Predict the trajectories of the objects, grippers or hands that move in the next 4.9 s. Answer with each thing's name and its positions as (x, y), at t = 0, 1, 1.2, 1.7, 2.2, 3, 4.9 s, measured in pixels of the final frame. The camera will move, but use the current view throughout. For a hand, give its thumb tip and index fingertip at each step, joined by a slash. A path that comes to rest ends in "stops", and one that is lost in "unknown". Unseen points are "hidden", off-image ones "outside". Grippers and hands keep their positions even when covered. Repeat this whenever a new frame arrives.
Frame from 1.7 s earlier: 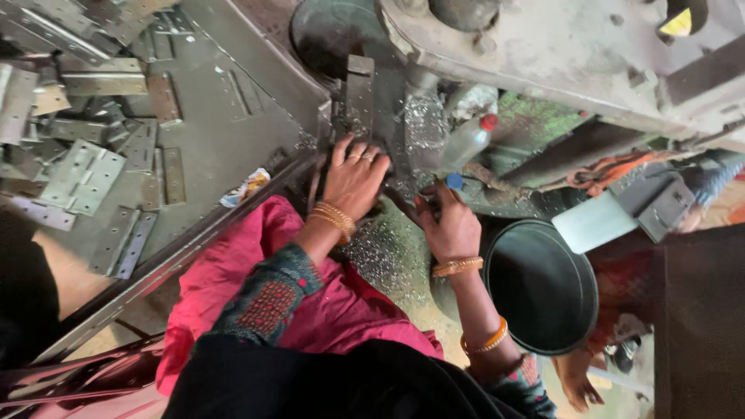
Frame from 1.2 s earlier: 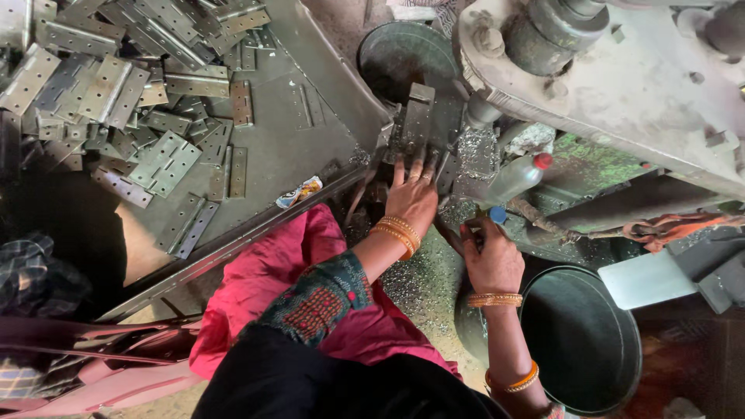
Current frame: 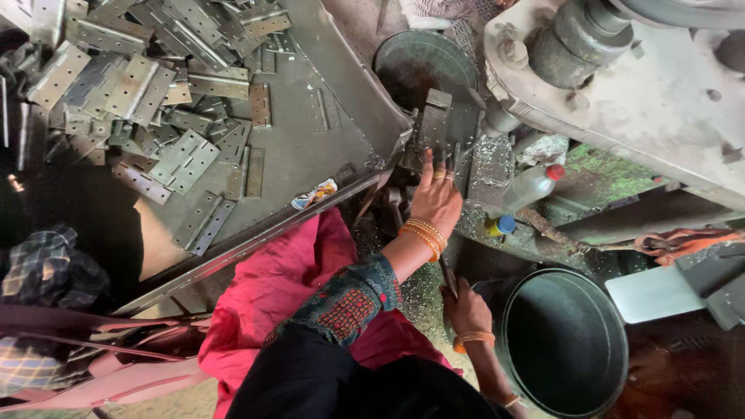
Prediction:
metal machine lever: (447, 274) (450, 265) (443, 266) (457, 244) (459, 238) (448, 249) hidden
steel hinge: (452, 161) (456, 140) (461, 128) hidden hidden hidden hidden
dark grey steel hinge: (322, 108) (322, 108) (322, 108) (315, 110) (308, 111) (424, 178) hidden
left hand: (449, 194)/(443, 184) (452, 176)/(447, 164) (457, 159)/(455, 139) (363, 151)/(354, 148) (315, 132)/(295, 120) (399, 193)/(406, 171) (488, 415)/outside
right hand: (446, 289)/(458, 280) (448, 283)/(459, 281) (450, 286)/(465, 288) (475, 250)/(488, 241) (464, 241)/(478, 239) (442, 264)/(459, 254) unknown

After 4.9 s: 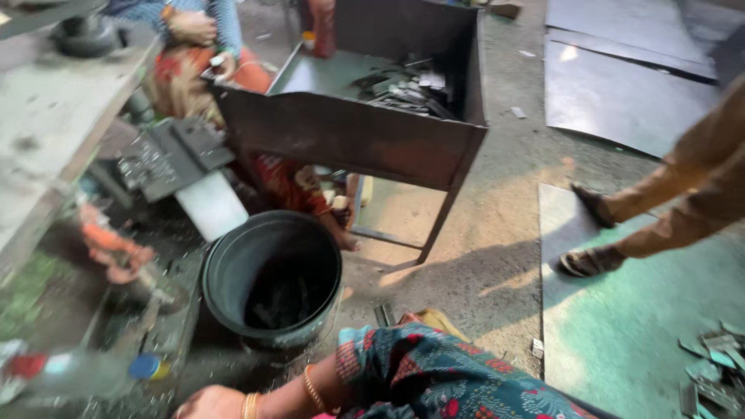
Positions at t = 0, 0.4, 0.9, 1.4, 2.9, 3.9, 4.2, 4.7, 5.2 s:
metal machine lever: hidden outside outside hidden outside outside outside outside (213, 417)
left hand: (341, 372)/(343, 348) outside outside outside outside outside outside outside outside

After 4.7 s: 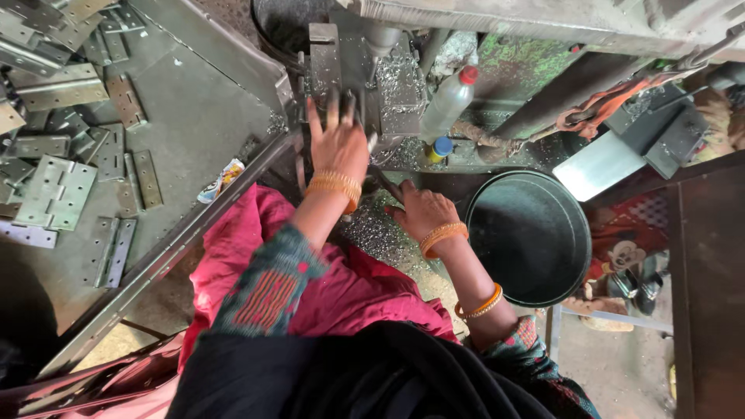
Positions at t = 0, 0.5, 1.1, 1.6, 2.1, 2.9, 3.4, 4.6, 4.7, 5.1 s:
metal machine lever: (391, 187) (394, 205) (392, 211) (394, 210) (395, 179) (388, 170) (391, 178) (391, 206) (392, 191) (395, 188)
dark grey steel hinge: (353, 107) (356, 96) (356, 71) (360, 58) (355, 52) stops
rusty copper-toned hinge: (126, 101) (126, 101) (126, 101) (126, 101) (126, 101) (131, 98) (134, 96) (353, 106) (355, 107) (388, 90)
grey folded hinge: (108, 150) (108, 150) (108, 150) (108, 150) (122, 132) (140, 106) hidden (180, 151) stops
left hand: (369, 135)/(355, 119) (362, 127)/(358, 119) (355, 101)/(354, 84) (359, 91)/(356, 77) (176, 154)/(166, 150) (154, 100)/(144, 93) (150, 108)/(119, 98) (367, 136)/(356, 123) (369, 145)/(357, 129) (379, 117)/(377, 104)
right hand: (388, 209)/(409, 193) (393, 219)/(409, 217) (394, 225)/(411, 222) (396, 229)/(410, 223) (413, 163)/(425, 149) (403, 166)/(420, 152) (398, 173)/(407, 166) (392, 225)/(411, 219) (394, 211)/(414, 206) (388, 198)/(406, 190)

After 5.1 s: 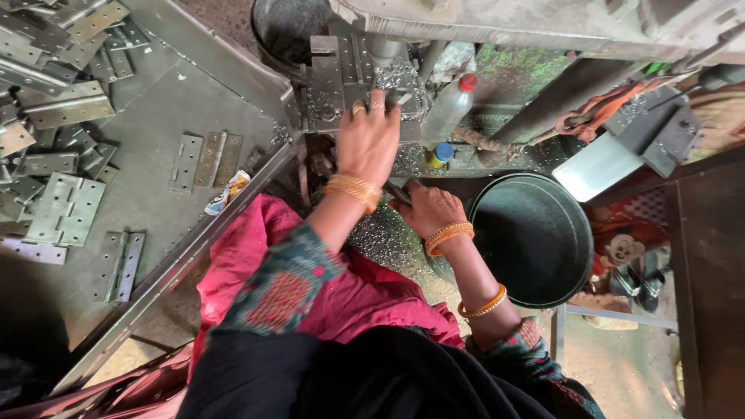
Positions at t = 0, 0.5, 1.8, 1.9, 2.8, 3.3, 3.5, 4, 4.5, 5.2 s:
metal machine lever: (398, 193) (395, 192) (397, 197) (398, 197) (395, 218) (397, 210) (397, 202) (395, 214) (387, 187) (387, 187)
rusty copper-toned hinge: (390, 98) (363, 112) (362, 118) (363, 111) (362, 91) (359, 79) (360, 77) (361, 65) (359, 73) (359, 73)
grey folded hinge: (185, 163) (185, 163) (185, 163) (185, 163) (185, 163) (185, 163) (185, 163) (185, 163) (187, 169) (234, 146)
left hand: (381, 124)/(378, 112) (375, 153)/(363, 149) (385, 148)/(361, 139) (378, 145)/(361, 140) (367, 123)/(361, 96) (361, 117)/(359, 91) (361, 118)/(357, 94) (364, 101)/(361, 91) (246, 154)/(230, 145) (224, 156)/(224, 126)
right hand: (392, 203)/(409, 195) (391, 207)/(412, 198) (394, 213)/(414, 207) (393, 214)/(414, 207) (398, 232)/(415, 232) (400, 229)/(416, 223) (400, 228)/(417, 227) (403, 229)/(420, 225) (419, 177)/(441, 152) (396, 187)/(408, 156)

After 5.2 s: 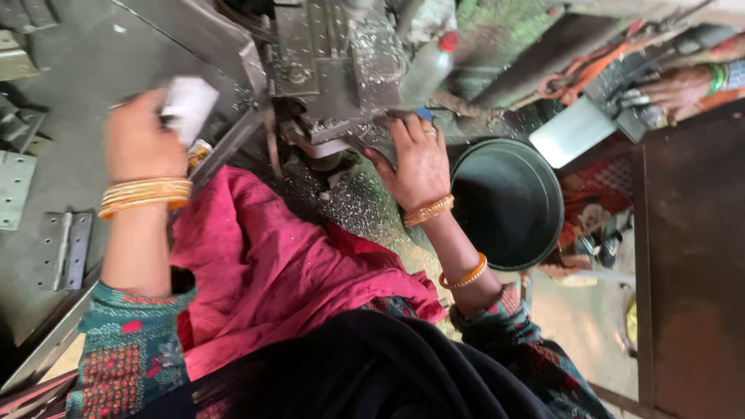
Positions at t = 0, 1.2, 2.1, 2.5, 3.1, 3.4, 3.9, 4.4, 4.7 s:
metal machine lever: (361, 145) hidden (373, 166) (369, 170) (374, 189) (372, 171) (377, 158) (367, 149) (367, 149)
brownish steel hinge: (170, 121) (170, 121) (170, 121) (170, 121) (170, 121) (170, 121) (165, 101) (162, 106) (154, 121)
grey folded hinge: (189, 108) (389, 140) (329, 70) (331, 67) (328, 35) (326, 21) stops
left hand: (178, 120)/(175, 85) (368, 129)/(374, 117) (345, 106)/(330, 102) (336, 99)/(330, 95) (332, 74)/(331, 47) (333, 61)/(332, 34) (212, 117)/(185, 98) (191, 119)/(154, 95) (146, 118)/(79, 92)
right hand: (371, 153)/(384, 120) (395, 158)/(397, 112) (381, 178)/(396, 163) (375, 189)/(394, 193) (375, 202)/(390, 198) (381, 197)/(394, 191) (388, 152)/(406, 136) (384, 154)/(395, 138) (385, 155)/(394, 143)

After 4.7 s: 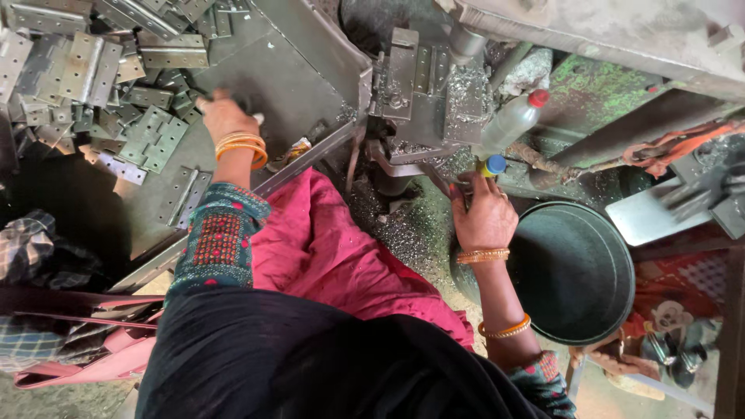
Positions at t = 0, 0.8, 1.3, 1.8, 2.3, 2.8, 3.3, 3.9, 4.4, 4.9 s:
metal machine lever: (439, 180) (435, 177) (439, 187) (440, 195) (432, 221) (436, 218) (438, 209) (438, 183) (438, 185) (433, 221)
brownish steel hinge: (272, 120) (248, 146) (399, 113) (421, 116) (425, 100) (427, 87) (431, 74) hidden hidden hidden
left hand: (266, 117)/(228, 89) (247, 119)/(226, 111) (387, 114)/(387, 94) (433, 146)/(420, 138) (423, 131)/(419, 127) (421, 116)/(422, 103) (421, 103)/(421, 93) (419, 146)/(423, 139) (428, 144)/(417, 134) (426, 131)/(418, 125)
right hand: (455, 189)/(467, 180) (450, 190)/(464, 187) (447, 197)/(461, 195) (432, 213)/(453, 200) (428, 234)/(444, 237) (431, 230)/(447, 235) (435, 233)/(451, 238) (451, 180)/(470, 163) (448, 186)/(463, 175) (428, 235)/(447, 233)

